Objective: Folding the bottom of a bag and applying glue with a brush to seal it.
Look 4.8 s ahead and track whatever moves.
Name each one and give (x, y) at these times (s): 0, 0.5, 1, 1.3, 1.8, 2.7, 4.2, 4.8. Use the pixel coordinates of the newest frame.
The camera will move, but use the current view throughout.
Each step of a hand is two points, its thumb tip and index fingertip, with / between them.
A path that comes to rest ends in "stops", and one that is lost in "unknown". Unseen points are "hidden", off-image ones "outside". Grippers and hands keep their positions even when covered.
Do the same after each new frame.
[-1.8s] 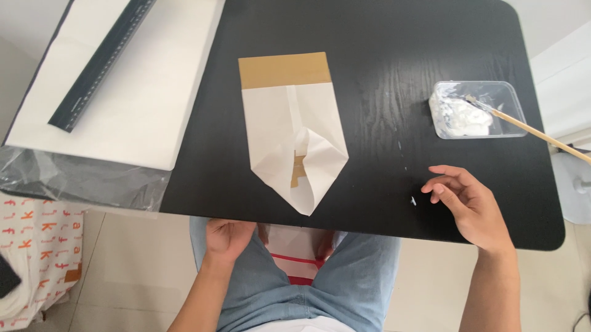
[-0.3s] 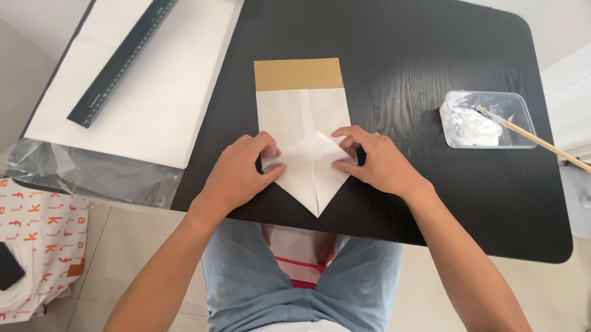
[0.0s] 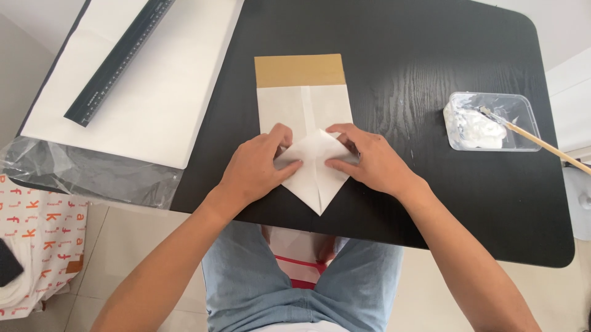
left hand: (299, 163)/(284, 149) (297, 158)/(295, 152) (304, 132)/(298, 124) (307, 126)/(306, 110) (312, 137)/(305, 112) (308, 131)/(308, 109) (302, 124)/(302, 106) (299, 138)/(289, 125)
right hand: (333, 164)/(329, 133) (332, 153)/(330, 147) (329, 140)/(330, 130) (315, 121)/(319, 110) (316, 120)/(313, 106) (319, 108)/(314, 107) (330, 133)/(330, 113) (331, 139)/(341, 122)

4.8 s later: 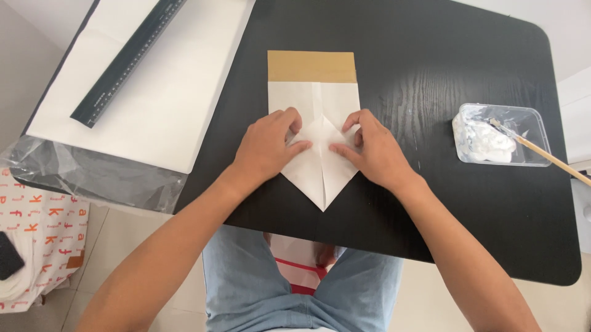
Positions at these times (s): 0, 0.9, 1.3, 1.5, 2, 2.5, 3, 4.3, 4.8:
white paper bag with brown cardboard insert: (318, 127) (317, 140) (315, 150) (315, 153) (306, 160) (303, 161) (314, 152) (313, 138) (314, 137)
left hand: (306, 145)/(296, 131) (299, 179)/(308, 162) (300, 188)/(309, 180) (281, 195)/(285, 187) (287, 198)/(294, 181) (265, 200)/(267, 188) (302, 170)/(308, 163) (294, 162)/(290, 160) (296, 166)/(299, 159)
right hand: (338, 147)/(349, 130) (349, 173)/(340, 147) (349, 189)/(339, 172) (359, 192)/(353, 178) (358, 195)/(349, 173) (354, 194)/(347, 178) (339, 168)/(336, 160) (340, 160)/(340, 154) (333, 173)/(332, 159)

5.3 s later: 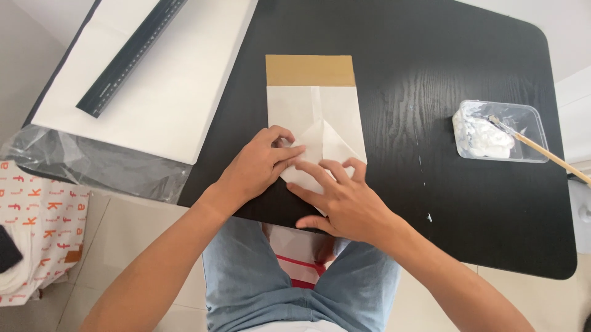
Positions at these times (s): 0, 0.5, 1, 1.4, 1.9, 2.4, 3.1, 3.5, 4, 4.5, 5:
left hand: (299, 159)/(301, 152) (300, 165)/(302, 149) (307, 154)/(340, 153) (301, 155)/(335, 158) (307, 151)/(330, 137) (302, 184)/(295, 147) (304, 192)/(313, 166) (313, 184)/(314, 148) (333, 200)/(326, 155) (339, 205)/(329, 158) (336, 196)/(338, 164)
right hand: (294, 225)/(293, 186) (361, 176)/(362, 149) (353, 170)/(372, 136) (327, 197)/(364, 139) (344, 162)/(344, 132) (333, 153)/(346, 115) (336, 192)/(328, 186) (345, 162)/(337, 154) (340, 162)/(333, 153) stops

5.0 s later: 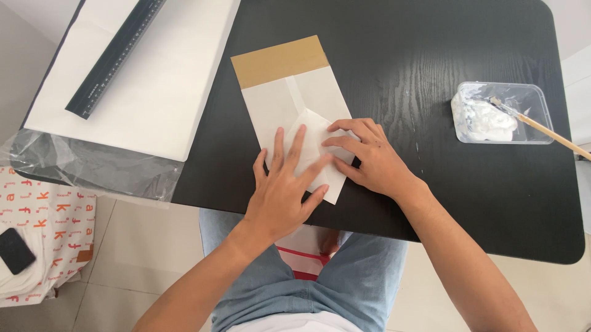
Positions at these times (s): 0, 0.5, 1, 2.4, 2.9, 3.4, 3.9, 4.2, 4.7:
left hand: (327, 189)/(329, 156) (336, 223)/(340, 212) (288, 145)/(294, 138) (303, 114)/(306, 97) (306, 113)/(308, 97) (306, 112)/(306, 96) (306, 104)/(302, 90) (306, 101)/(304, 88) (296, 92)/(290, 90)
right hand: (331, 158)/(325, 147) (331, 161)/(324, 148) (330, 155)/(324, 141) (313, 110)/(311, 105) (311, 113)/(310, 106) (313, 107)/(311, 98) (314, 110)/(314, 96) (318, 116)/(317, 96) (332, 123)/(333, 112)

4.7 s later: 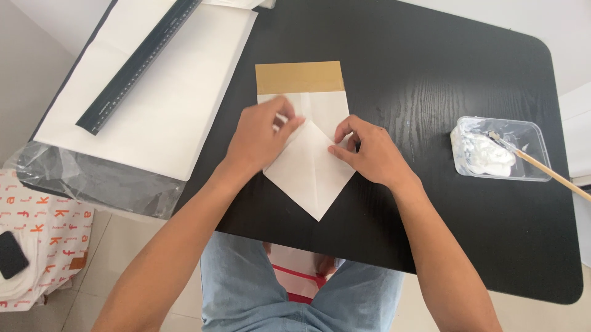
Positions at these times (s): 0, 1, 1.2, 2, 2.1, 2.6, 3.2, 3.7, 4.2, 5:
left hand: (300, 120)/(294, 118) (286, 149)/(288, 139) (290, 146)/(294, 131) (294, 145)/(295, 137) (294, 145)/(296, 129) (299, 146)/(305, 140) (291, 155)/(291, 153) (290, 150)/(298, 137) (294, 147)/(300, 145) (292, 155)/(298, 151)
right hand: (334, 151)/(335, 140) (331, 151)/(329, 145) (337, 151)/(333, 136) (333, 143)/(331, 128) (333, 152)/(331, 132) (333, 147)/(325, 144) (332, 159)/(329, 142) (334, 151)/(333, 143) (338, 154)/(333, 149) (339, 156)/(332, 152)

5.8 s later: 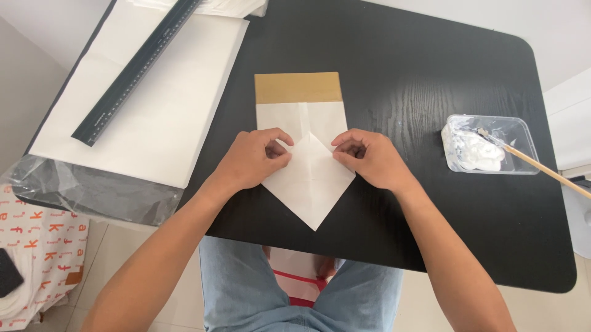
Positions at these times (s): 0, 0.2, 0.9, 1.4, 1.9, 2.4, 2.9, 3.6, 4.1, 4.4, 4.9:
left hand: (287, 158)/(293, 147) (284, 161)/(291, 147) (282, 167)/(286, 166) (292, 180)/(290, 178) (295, 188)/(297, 184) (299, 185)/(304, 174) (300, 198)/(306, 174) (305, 202)/(311, 177) (296, 197)/(294, 158) (283, 200)/(282, 158) (303, 226)/(299, 180)
right hand: (338, 158)/(332, 146) (339, 158)/(332, 149) (333, 168)/(324, 170) (329, 172)/(318, 175) (334, 181)/(322, 178) (338, 194)/(312, 191) (330, 202)/(310, 191) (337, 200)/(319, 146) (334, 204)/(315, 154) (336, 206)/(308, 160) (341, 205)/(304, 178)

